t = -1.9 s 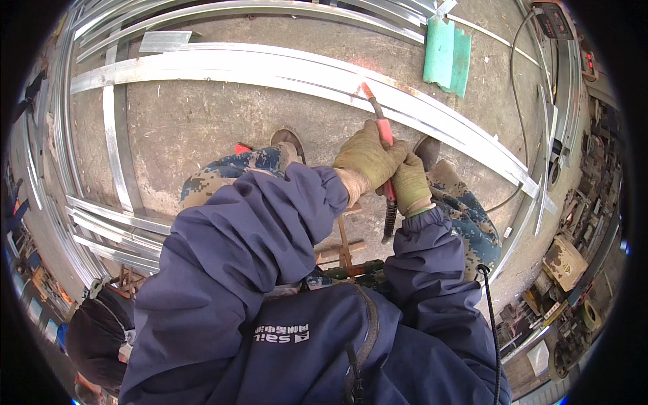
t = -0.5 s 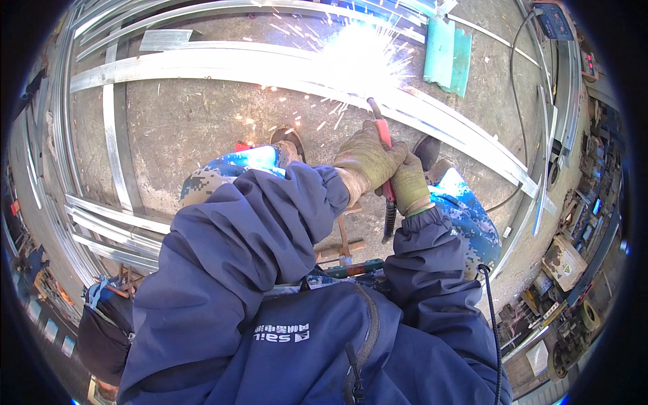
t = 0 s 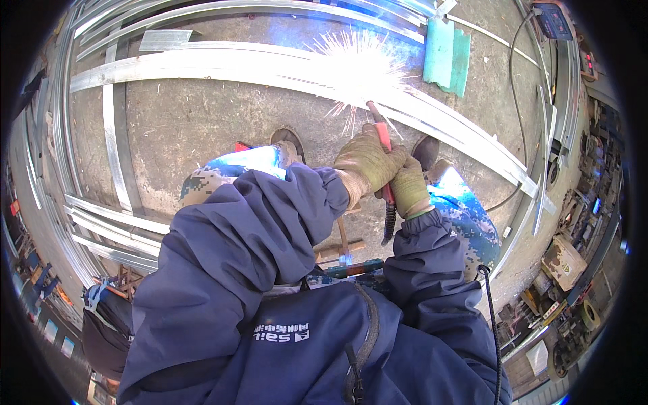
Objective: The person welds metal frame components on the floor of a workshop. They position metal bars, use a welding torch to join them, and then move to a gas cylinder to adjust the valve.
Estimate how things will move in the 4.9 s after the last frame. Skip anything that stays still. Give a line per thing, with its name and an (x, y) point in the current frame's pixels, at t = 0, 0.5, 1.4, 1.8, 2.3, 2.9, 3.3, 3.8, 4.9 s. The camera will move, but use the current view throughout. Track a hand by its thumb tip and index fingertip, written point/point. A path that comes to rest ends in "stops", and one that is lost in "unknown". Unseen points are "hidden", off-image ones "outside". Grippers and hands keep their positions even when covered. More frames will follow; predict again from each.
red-handled welding torch: (383, 133) (385, 133) (384, 134) (382, 138) (383, 139) (383, 139) (382, 140) (388, 141) (447, 159)
long galvanized metal tube with weld seam: (349, 78) (349, 78) (349, 78) (349, 78) (349, 78) (349, 78) (349, 78) (349, 78) (326, 70)
left hand: (405, 154)/(377, 144) (406, 152)/(379, 145) (406, 154)/(378, 146) (404, 158)/(374, 148) (405, 158)/(375, 148) (403, 159)/(374, 149) (402, 162)/(374, 152) (404, 159)/(382, 149) (364, 100)/(390, 81)
right hand: (381, 155)/(376, 146) (383, 151)/(379, 142) (383, 154)/(377, 145) (382, 160)/(377, 161) (382, 159)/(378, 148) (382, 160)/(377, 150) (379, 161)/(374, 152) (388, 156)/(381, 152) (445, 180)/(445, 153)

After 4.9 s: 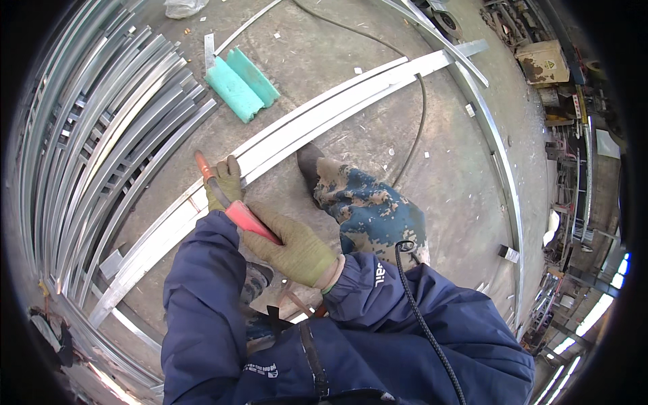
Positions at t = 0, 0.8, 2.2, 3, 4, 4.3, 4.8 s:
red-handled welding torch: (243, 217) (257, 212) (259, 206) (235, 225) stops
long galvanized metal tube with weld seam: (192, 198) (197, 197) (196, 195) (185, 209) stops
left hand: (234, 183)/(229, 156) (241, 175)/(234, 160) (241, 176)/(233, 159) (236, 227)/(247, 225) stops
right hand: (246, 240)/(249, 205) (260, 233)/(261, 207) (260, 225)/(259, 202) (240, 240)/(244, 233) stops

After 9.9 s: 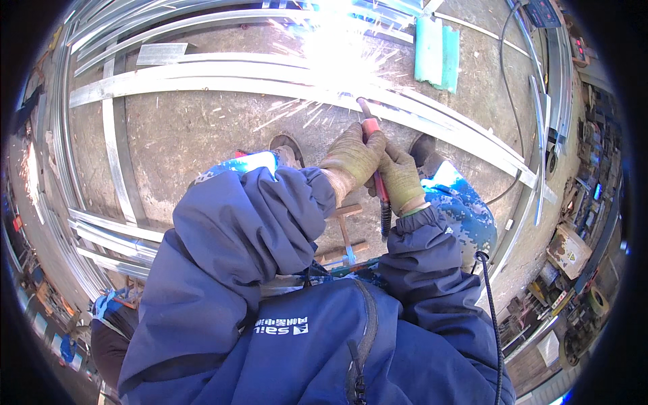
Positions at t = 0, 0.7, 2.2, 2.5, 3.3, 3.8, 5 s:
red-handled welding torch: (372, 128) (417, 133) (365, 140) (367, 138) stops
left hand: (380, 135)/(368, 136) (386, 126)/(392, 100) (371, 144)/(363, 151) (381, 148)/(363, 149) (376, 147)/(360, 147) stops
right hand: (372, 147)/(366, 140) (417, 143)/(409, 133) (368, 153)/(360, 151) (371, 151)/(362, 154) (367, 152)/(359, 155) stops

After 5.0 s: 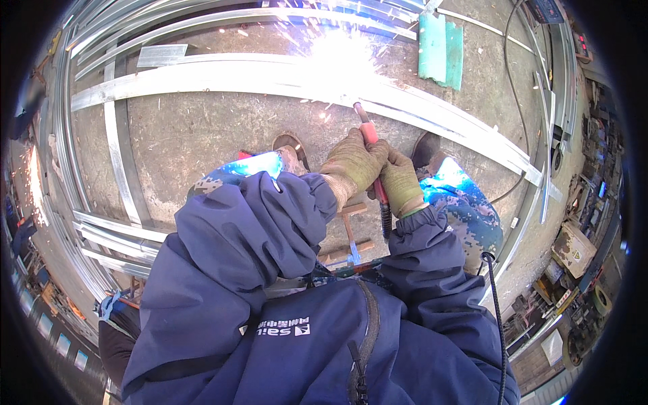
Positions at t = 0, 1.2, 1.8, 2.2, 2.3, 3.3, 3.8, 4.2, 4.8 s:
right hand: (370, 150)/(364, 151) (372, 147)/(366, 147) (373, 146)/(365, 150) (370, 143)/(365, 144) (370, 143)/(365, 145) (370, 141)/(364, 144) (371, 139)/(365, 141) stops

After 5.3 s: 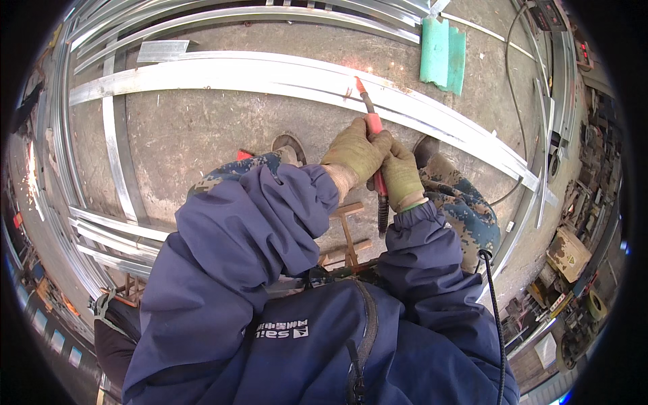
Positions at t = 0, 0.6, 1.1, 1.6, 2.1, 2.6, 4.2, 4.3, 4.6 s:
red-handled welding torch: (375, 125) (414, 127) (430, 144) (429, 143) (424, 141) (374, 146) (370, 140) stops
long galvanized metal tube with weld seam: (344, 78) (344, 78) (321, 79) (313, 83) (339, 82) (345, 83) stops
left hand: (386, 136)/(372, 135) (391, 134)/(379, 115) (373, 106)/(381, 87) (360, 97)/(371, 86) (372, 109)/(380, 91) (381, 154)/(368, 159) (380, 147)/(367, 153) stops
right hand: (374, 138)/(366, 139) (413, 135)/(404, 131) (431, 160)/(425, 142) (432, 161)/(423, 140) (425, 155)/(415, 142) (377, 162)/(368, 155) (374, 156)/(366, 150) stops

